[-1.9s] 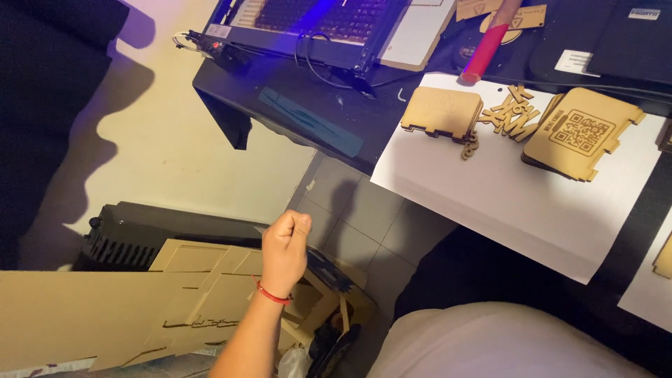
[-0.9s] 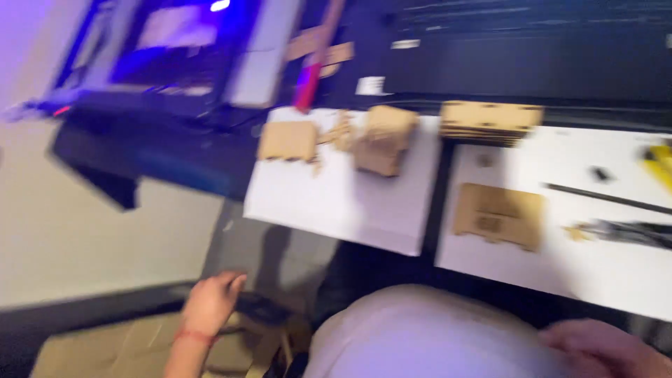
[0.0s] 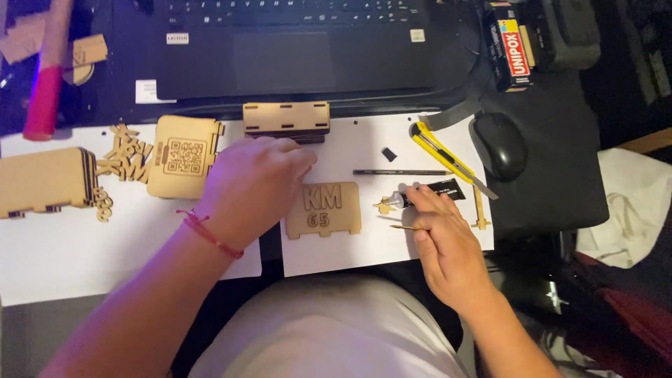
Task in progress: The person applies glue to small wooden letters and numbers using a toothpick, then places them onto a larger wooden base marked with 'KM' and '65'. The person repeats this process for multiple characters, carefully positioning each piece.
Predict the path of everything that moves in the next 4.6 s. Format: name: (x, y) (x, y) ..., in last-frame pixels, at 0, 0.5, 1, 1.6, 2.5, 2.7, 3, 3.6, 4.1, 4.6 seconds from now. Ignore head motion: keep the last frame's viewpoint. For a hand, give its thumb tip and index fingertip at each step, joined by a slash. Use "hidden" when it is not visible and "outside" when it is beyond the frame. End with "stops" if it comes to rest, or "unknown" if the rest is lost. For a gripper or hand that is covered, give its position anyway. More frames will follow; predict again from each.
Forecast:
small wooden number 6: hidden hidden hidden hidden (281, 213) (279, 221) (298, 232) (308, 236) (334, 245) (351, 261)
thin wooden glue applicator stick: (410, 228) (407, 225) (416, 226) (399, 231) (410, 223) (419, 211) (419, 220) (394, 230) (381, 273) (396, 269)
left hand: (292, 168)/(291, 183) (288, 165)/(292, 166) (287, 170)/(291, 167) (287, 175)/(291, 179) (272, 219)/(282, 210) (277, 226)/(287, 220) (290, 238)/(302, 231) (302, 242)/(310, 231) (326, 255)/(332, 241) (341, 264)/(354, 256)
right hand: (422, 230)/(413, 232) (415, 227)/(412, 234) (423, 227)/(419, 234) (410, 249)/(407, 256) (412, 233)/(413, 228) (423, 222)/(425, 222) (424, 224)/(424, 226) (406, 246)/(402, 240) (387, 281)/(382, 271) (392, 286)/(378, 282)

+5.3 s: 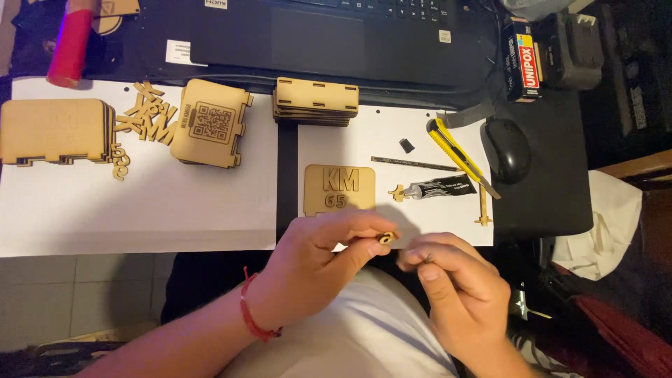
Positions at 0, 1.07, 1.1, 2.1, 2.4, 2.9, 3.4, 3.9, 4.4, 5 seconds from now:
small wooden number 6: (385, 238) (393, 238) (392, 239) (397, 244) (396, 244) (398, 244) (397, 242) (399, 246) (402, 246) (397, 253)
left hand: (378, 246)/(391, 229) (382, 247)/(399, 224) (381, 247)/(400, 224) (387, 253)/(401, 231) (386, 253)/(401, 231) (392, 254)/(400, 232) (393, 254)/(397, 234) (395, 256)/(401, 237) (394, 256)/(405, 236) (389, 260)/(395, 240)
right hand: (425, 267)/(409, 257) (435, 264)/(423, 254) (436, 263)/(424, 252) (441, 262)/(430, 251) (445, 258)/(433, 248) (437, 262)/(427, 252) (434, 267)/(424, 257) (445, 268)/(434, 255) (450, 271)/(437, 256) (446, 265)/(433, 252)

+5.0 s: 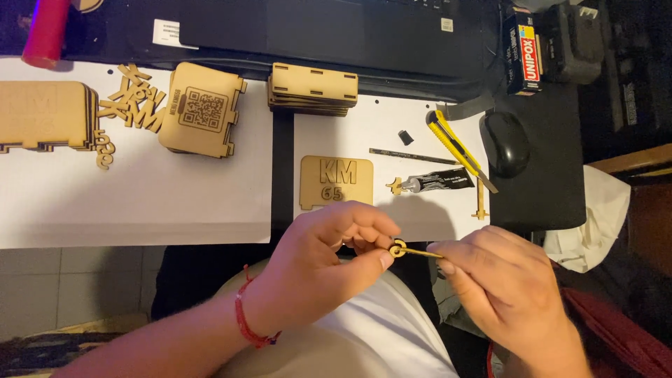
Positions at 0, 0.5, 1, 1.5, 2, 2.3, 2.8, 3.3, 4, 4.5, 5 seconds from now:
small wooden number 6: (397, 249) (394, 248) (394, 252) (396, 255) (396, 260) stops
left hand: (388, 256)/(395, 236) (384, 255)/(386, 223) (383, 257)/(392, 229) (388, 262)/(397, 250) (387, 265)/(396, 255) stops
right hand: (446, 261)/(433, 247) (446, 257)/(436, 249) (448, 261)/(439, 252) (445, 255)/(439, 249) (446, 252)/(439, 242) (447, 261)/(439, 257) (449, 263)/(450, 261) (443, 259)/(438, 250) (442, 265)/(438, 252) (445, 263)/(442, 252) (439, 262)/(435, 252)

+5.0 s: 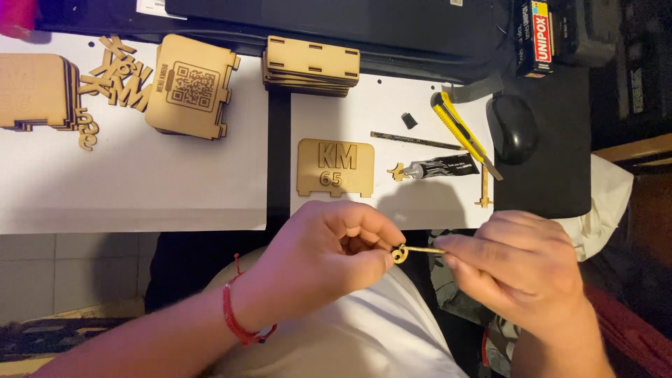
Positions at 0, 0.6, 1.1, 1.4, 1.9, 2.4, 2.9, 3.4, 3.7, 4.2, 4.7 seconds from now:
small wooden number 6: (399, 254) (395, 246) (389, 239) (393, 243) (395, 246) (388, 241) (390, 244) (392, 248) (391, 248) (399, 246) (404, 248)
thin wooden glue applicator stick: (426, 250) (434, 251) (468, 252) (409, 251) (416, 257) (418, 250) (439, 244) (421, 250) (420, 248) (420, 243) (426, 247)
left hand: (390, 258)/(402, 248) (386, 251)/(397, 239) (382, 246)/(391, 235) (386, 249)/(393, 239) (385, 251)/(394, 240) (374, 247)/(397, 234) (380, 251)/(398, 237) (382, 253)/(394, 243) (377, 250)/(402, 240) (398, 266)/(404, 237) (404, 265)/(406, 237)
right hand: (445, 253)/(441, 242) (470, 256)/(462, 249) (499, 260)/(491, 250) (426, 256)/(423, 246) (432, 262)/(429, 251) (437, 258)/(434, 248) (461, 253)/(465, 241) (441, 254)/(434, 244) stops

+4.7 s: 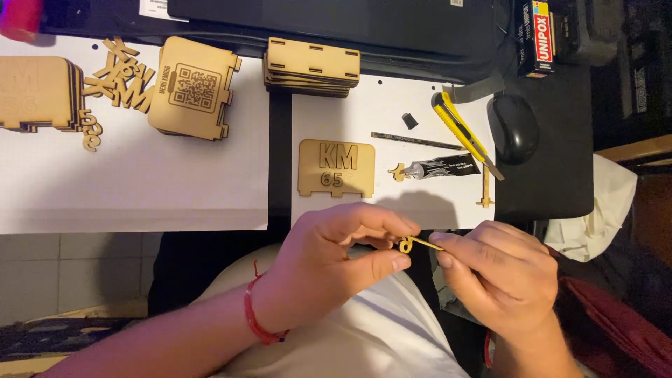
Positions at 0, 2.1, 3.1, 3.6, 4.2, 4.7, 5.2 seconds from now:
small wooden number 6: (405, 245) (346, 199) (350, 178) (350, 174) (347, 170) (348, 166) (356, 166)
thin wooden glue applicator stick: (427, 245) hidden (393, 222) (365, 213) (359, 211) (360, 213) (364, 205)
left hand: (406, 262)/(408, 234) (341, 205)/(345, 195) (341, 185)/(353, 175) (342, 184)/(345, 178) (337, 179)/(347, 170) (338, 171)/(353, 158) (351, 171)/(350, 167)
right hand: (442, 248)/(436, 239) (497, 248)/(489, 253) (400, 224)/(395, 221) (377, 214)/(374, 223) (373, 211)/(373, 219) (375, 210)/(374, 219) (382, 201)/(379, 213)

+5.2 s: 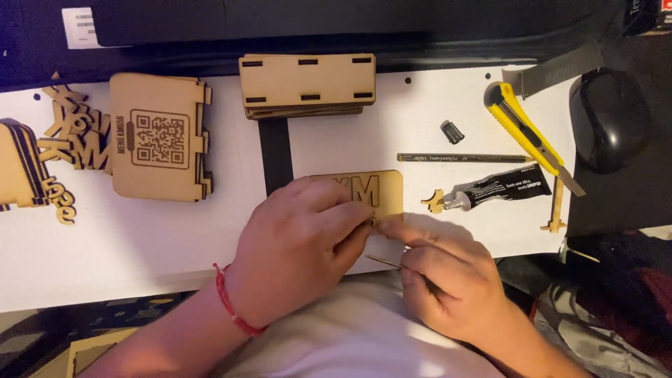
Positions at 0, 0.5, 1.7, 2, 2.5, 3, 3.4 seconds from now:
small wooden number 6: (374, 223) (372, 221) (370, 221) (370, 225) (363, 223) (360, 224) hidden
thin wooden glue applicator stick: (387, 262) (385, 263) (411, 270) (406, 250) (427, 243) (409, 228) (379, 253)
left hand: (368, 222)/(367, 217) (369, 221)/(371, 213) (353, 215)/(367, 203) (359, 226)/(362, 224) (348, 225)/(346, 239) (343, 221)/(338, 239) (345, 224)/(336, 243)
right hand: (411, 261)/(408, 271) (405, 266)/(404, 270) (423, 268)/(422, 276) (424, 261)/(419, 266) (444, 264)/(438, 267) (401, 230)/(417, 249) (382, 226)/(392, 245)

